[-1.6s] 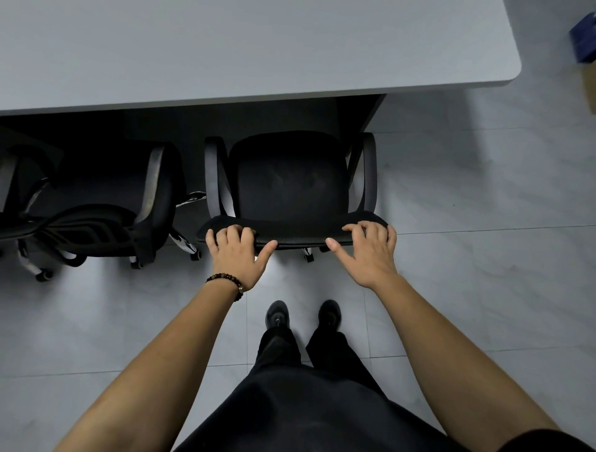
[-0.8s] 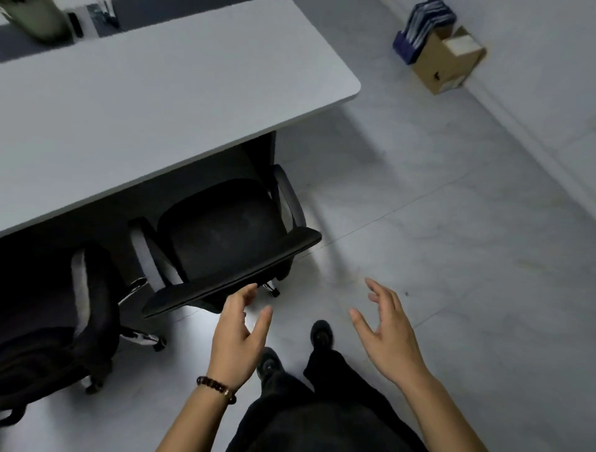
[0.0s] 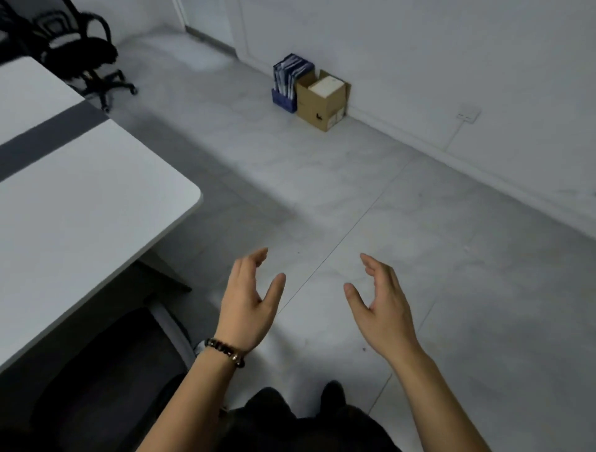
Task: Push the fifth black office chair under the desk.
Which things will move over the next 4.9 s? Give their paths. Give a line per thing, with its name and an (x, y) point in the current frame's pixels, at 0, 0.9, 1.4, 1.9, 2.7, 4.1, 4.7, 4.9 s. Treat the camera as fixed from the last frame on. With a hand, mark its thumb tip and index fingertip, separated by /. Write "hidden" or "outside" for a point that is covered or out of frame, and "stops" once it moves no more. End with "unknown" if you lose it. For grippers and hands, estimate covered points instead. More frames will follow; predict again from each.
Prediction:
left hand: (283, 274)/(267, 250) (216, 49)/(207, 48) outside outside outside outside outside outside
right hand: (349, 285)/(362, 255) (261, 55)/(265, 44) outside outside outside outside outside outside

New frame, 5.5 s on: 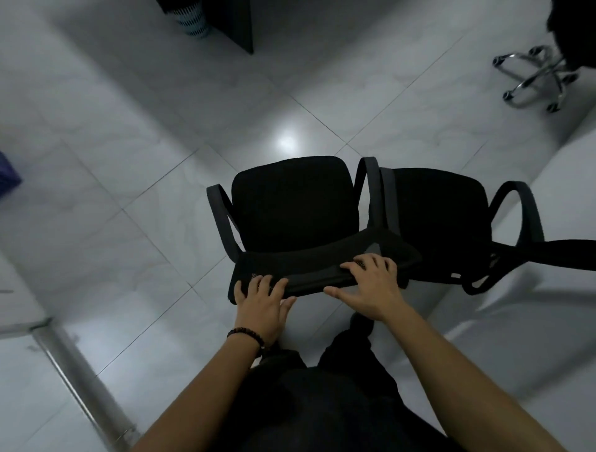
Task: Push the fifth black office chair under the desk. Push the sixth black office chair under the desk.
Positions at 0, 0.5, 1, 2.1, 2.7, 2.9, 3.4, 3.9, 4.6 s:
black mesh office chair with black base: (300, 222) (307, 180) (331, 116) (329, 20) (307, 8) (307, 9) (305, 5) stops
left hand: (292, 296)/(284, 278) (278, 210)/(274, 200) (323, 90)/(316, 92) outside outside outside outside outside outside
right hand: (327, 287)/(343, 266) (312, 208)/(330, 205) (353, 85)/(366, 96) outside outside outside outside outside outside

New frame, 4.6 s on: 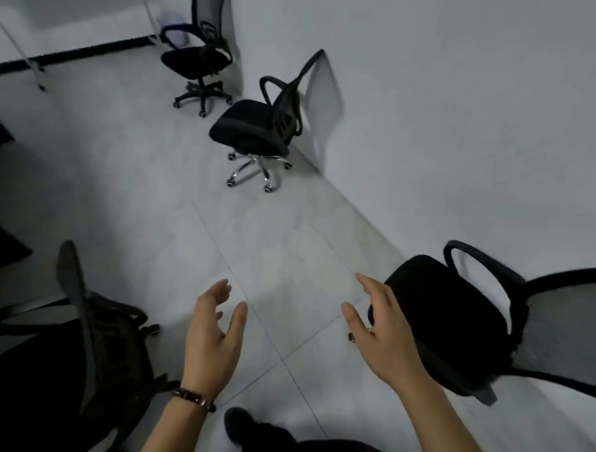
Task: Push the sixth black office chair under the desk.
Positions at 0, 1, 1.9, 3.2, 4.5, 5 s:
black office chair with chrome base and white label: (461, 322) (461, 322) (455, 310) (283, 214) (98, 225) (30, 246)
left hand: (244, 304)/(228, 281) outside (595, 318)/outside (321, 171)/(331, 186) (76, 155)/(94, 166) outside/(8, 175)
right hand: (347, 304)/(356, 273) outside outside/(578, 289) (332, 152)/(332, 160) (83, 131)/(99, 139) outside/(10, 152)

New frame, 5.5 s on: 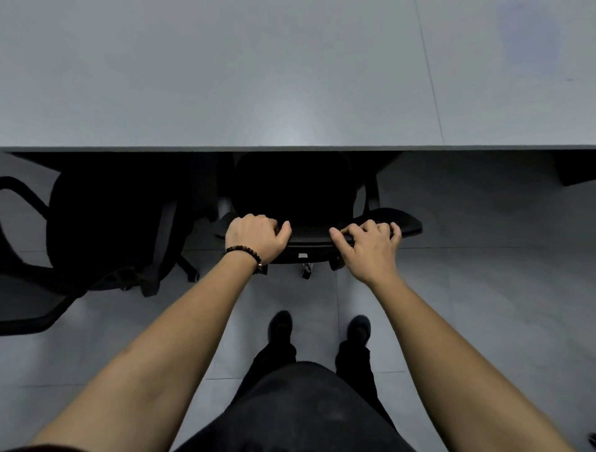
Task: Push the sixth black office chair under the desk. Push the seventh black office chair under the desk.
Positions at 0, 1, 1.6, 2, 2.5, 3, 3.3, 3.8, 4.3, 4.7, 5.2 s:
black office chair with chrome base and white label: (298, 207) (306, 215) (306, 215) (307, 217) (308, 231) stops
left hand: (288, 219)/(269, 242) (312, 254)/(280, 251) (308, 251)/(275, 246) (302, 256)/(279, 246) (316, 323)/(316, 296) outside outside outside outside outside outside
right hand: (336, 229)/(345, 238) (375, 251)/(383, 247) (372, 251)/(380, 248) (377, 249)/(385, 241) (402, 355)/(422, 334) outside outside outside outside outside outside

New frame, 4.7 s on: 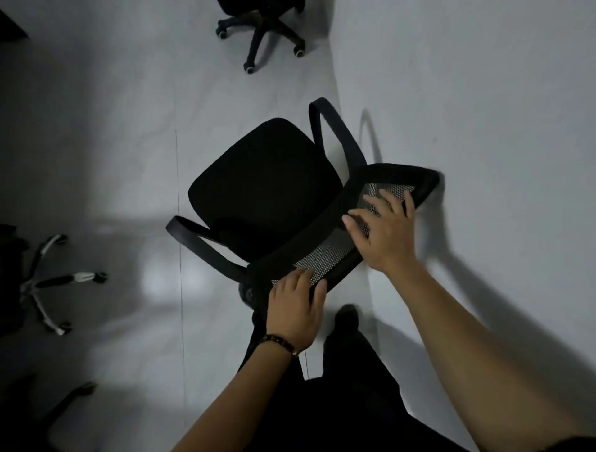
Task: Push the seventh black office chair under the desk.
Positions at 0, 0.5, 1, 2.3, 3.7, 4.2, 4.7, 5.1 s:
black mesh office chair with chrome base: (284, 205) (240, 169) (187, 134) outside outside outside stops
left hand: (324, 283)/(313, 272) (229, 223)/(219, 216) (145, 144)/(146, 149) outside outside outside outside outside
right hand: (348, 220)/(355, 220) (259, 186)/(278, 184) (166, 113)/(196, 121) outside outside outside outside outside

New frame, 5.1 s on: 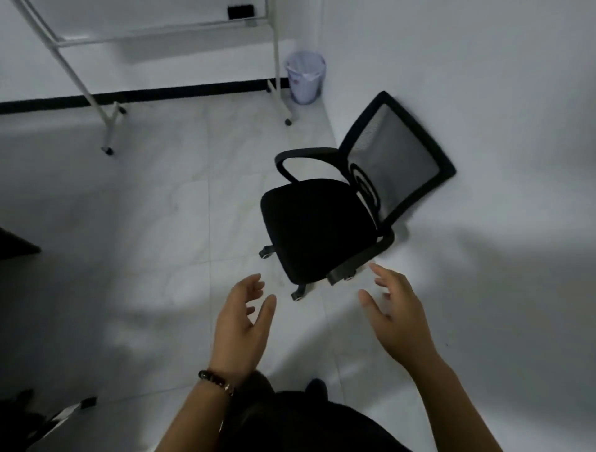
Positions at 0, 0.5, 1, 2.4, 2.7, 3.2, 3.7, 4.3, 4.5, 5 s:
black mesh office chair with black base: (337, 214) (337, 214) (332, 214) (236, 258) (218, 266) (146, 281) (79, 287) (8, 298) outside outside
left hand: (272, 297)/(261, 277) (364, 196)/(357, 184) (391, 141)/(380, 137) (303, 223)/(289, 235) (277, 241)/(267, 254) (158, 253)/(155, 269) (44, 259)/(44, 274) outside outside outside
right hand: (363, 292)/(370, 265) (430, 200)/(437, 183) (403, 108)/(406, 96) (303, 182)/(290, 164) (279, 195)/(275, 188) (173, 205)/(176, 199) (70, 208)/(82, 202) outside outside outside

